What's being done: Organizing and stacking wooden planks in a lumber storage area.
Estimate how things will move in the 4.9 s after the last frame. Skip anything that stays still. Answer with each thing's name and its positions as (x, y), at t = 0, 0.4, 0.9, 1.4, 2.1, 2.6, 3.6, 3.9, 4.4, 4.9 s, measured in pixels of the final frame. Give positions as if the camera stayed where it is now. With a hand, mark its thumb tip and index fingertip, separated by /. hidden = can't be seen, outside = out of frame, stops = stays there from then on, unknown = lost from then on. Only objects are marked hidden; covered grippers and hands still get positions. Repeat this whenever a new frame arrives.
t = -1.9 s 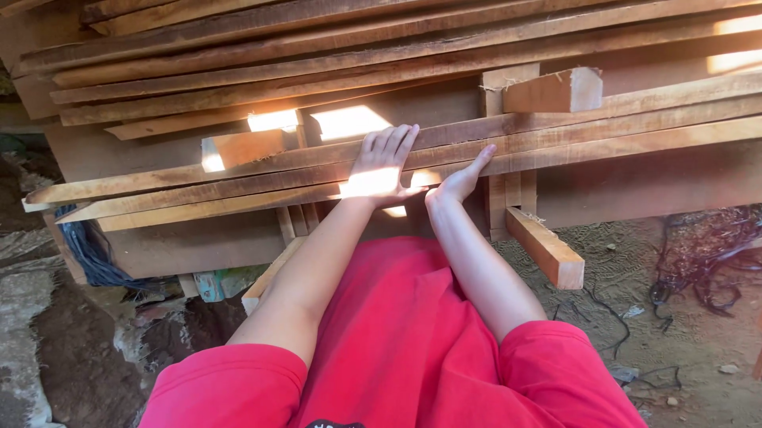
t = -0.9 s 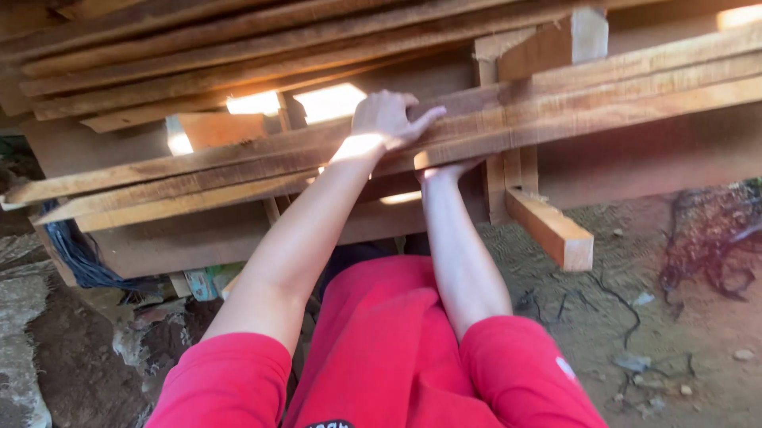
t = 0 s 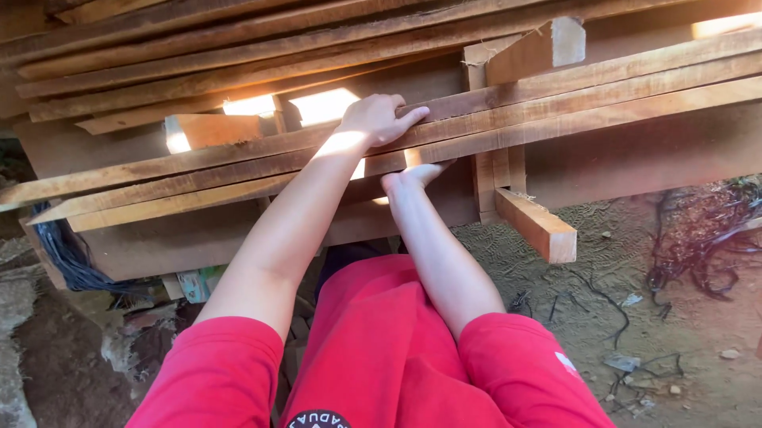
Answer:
bundle of long narrow wooden planks: (387, 138) (394, 138) (389, 133) (384, 137) (399, 138) (442, 116) (510, 95) (591, 80) (583, 87) (585, 75)
left hand: (424, 112)/(404, 114) (395, 188)/(374, 106) (384, 178)/(376, 105) (388, 179)/(379, 109) (464, 154)/(448, 116) (518, 122)/(509, 81) (659, 91)/(655, 18) (710, 95)/(700, 27) (692, 54)/(661, 32) (724, 9)/(667, 52)
right hand: (473, 154)/(445, 151) (467, 145)/(438, 145) (435, 111)/(431, 137) (425, 177)/(439, 156) (461, 143)/(455, 107) (619, 108)/(621, 54) outside outside outside outside

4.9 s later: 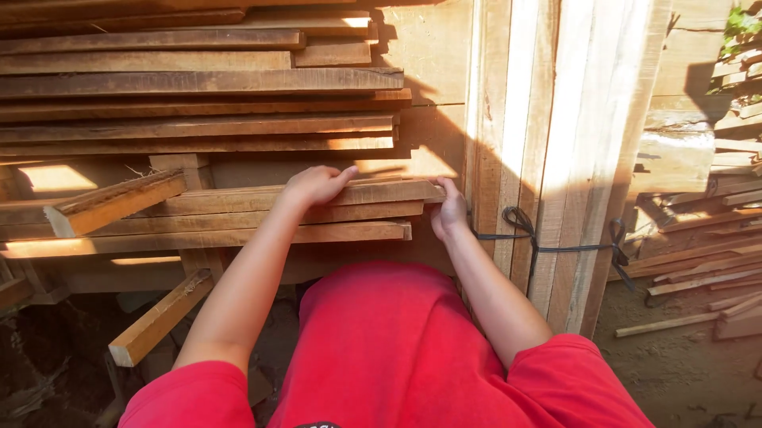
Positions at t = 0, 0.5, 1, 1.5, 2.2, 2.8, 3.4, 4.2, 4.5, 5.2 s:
bundle of long narrow wooden planks: (220, 218) (231, 215) (226, 218) (225, 221) (223, 217) (206, 220) (199, 227) (217, 203) (227, 195) (209, 209)
left hand: (355, 170)/(343, 186) (375, 186)/(368, 191) (376, 185)/(371, 192) (376, 186)/(372, 193) (384, 181)/(378, 188) (375, 221)/(373, 178) (363, 200)/(353, 175) (367, 188)/(359, 165) stops
right hand: (440, 176)/(434, 179) (443, 174)/(429, 176) (444, 177)/(427, 173) (445, 179)/(428, 175) (444, 177)/(428, 172) (451, 162)/(437, 163) (451, 156)/(431, 160) (438, 163)/(428, 156) (428, 164)/(418, 156) (412, 163)/(411, 160)

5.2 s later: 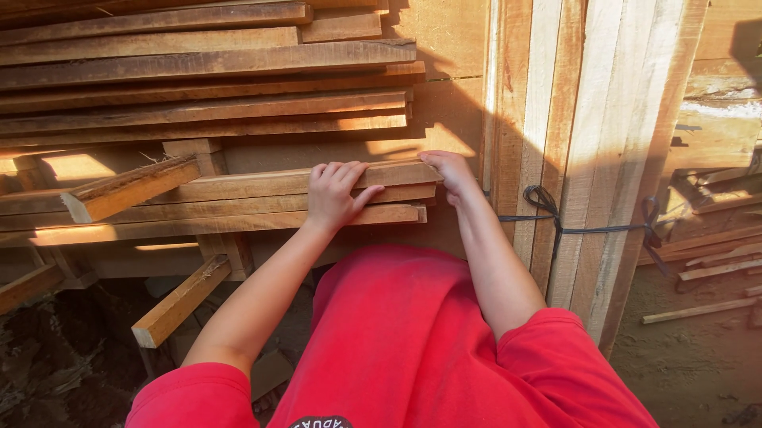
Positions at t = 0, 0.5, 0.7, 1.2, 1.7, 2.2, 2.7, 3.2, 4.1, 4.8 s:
bundle of long narrow wooden planks: (219, 204) (228, 208) (219, 208) (212, 210) (211, 209) (204, 218) (190, 225) (184, 225) (194, 223) (195, 214)
left hand: (381, 185)/(367, 164) (383, 190)/(369, 169) (383, 188)/(368, 167) (379, 189)/(368, 167) (379, 185)/(370, 164) (387, 176)/(387, 169) (340, 193)/(334, 174) (340, 191)/(333, 174) (351, 193)/(336, 174) (343, 190)/(328, 172)
right hand: (423, 155)/(422, 151) (466, 135)/(440, 150) (449, 123)/(417, 148) (431, 124)/(415, 157) (449, 134)/(420, 143) (430, 138)/(410, 144) (436, 173)/(412, 168) (392, 195)/(400, 187) (446, 170)/(433, 162) (402, 187)/(422, 165)

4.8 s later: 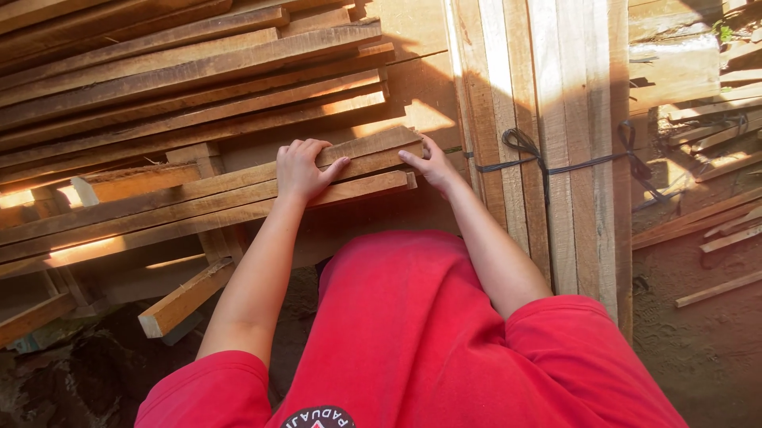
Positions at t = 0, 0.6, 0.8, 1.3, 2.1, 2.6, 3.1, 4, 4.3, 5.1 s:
left hand: (346, 161)/(330, 148) (357, 150)/(341, 140) (353, 154)/(338, 141) (349, 171)/(330, 142) stops
right hand: (401, 154)/(418, 136) (411, 148)/(420, 128) (422, 146)/(427, 134) (405, 152)/(410, 153) (434, 139)/(428, 137) (419, 135)/(422, 141) (396, 152)/(397, 167) (422, 147)/(443, 142) (418, 149)/(439, 120) (414, 99)/(407, 106)

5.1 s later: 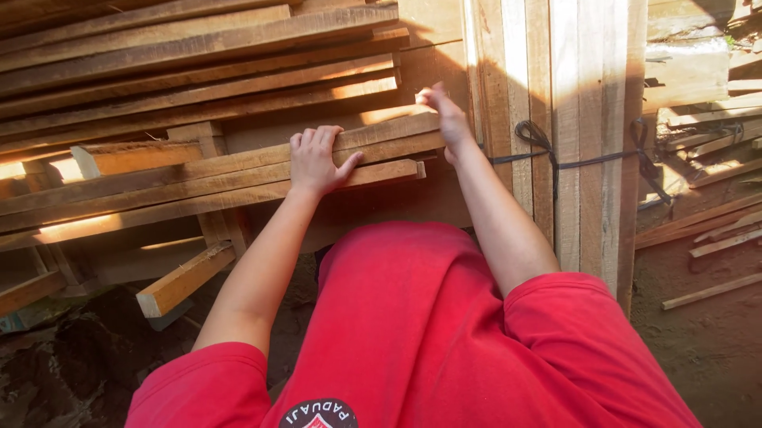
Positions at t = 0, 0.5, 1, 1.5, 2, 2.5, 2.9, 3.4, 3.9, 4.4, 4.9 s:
bundle of long narrow wooden planks: (220, 182) (222, 182) (225, 181) (231, 177) (228, 179) (220, 178) (231, 175) (227, 175) (225, 174) (232, 176) (234, 173)
left hand: (360, 156)/(341, 130) (356, 151)/(339, 127) (360, 154)/(339, 129) (364, 163)/(362, 121) (375, 163)/(365, 112) (370, 188)/(364, 118) (370, 186)/(364, 116) stops
right hand: (429, 88)/(420, 95) (424, 151)/(431, 141) (422, 153)/(430, 144) (428, 147)/(432, 143) (471, 124)/(448, 126) (460, 84)/(432, 100) (435, 159)/(435, 143) (436, 151)/(435, 137) (462, 133)/(450, 121) (468, 99)/(439, 102) (422, 166)/(430, 143)

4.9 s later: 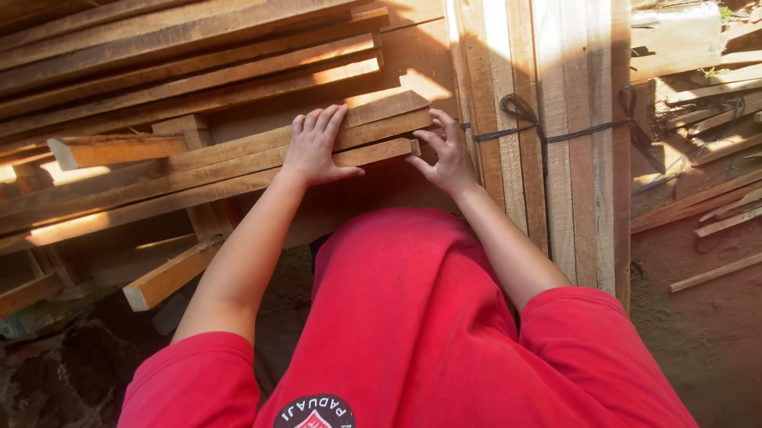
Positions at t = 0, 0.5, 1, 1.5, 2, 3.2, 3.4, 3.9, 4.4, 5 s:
right hand: (407, 157)/(414, 133) (425, 156)/(420, 136) (434, 158)/(427, 136) (416, 163)/(415, 128) (424, 150)/(436, 118) (462, 99)/(444, 100) (444, 90)/(430, 98) (408, 82)/(407, 83) (437, 76)/(418, 78) (419, 77)/(412, 75)

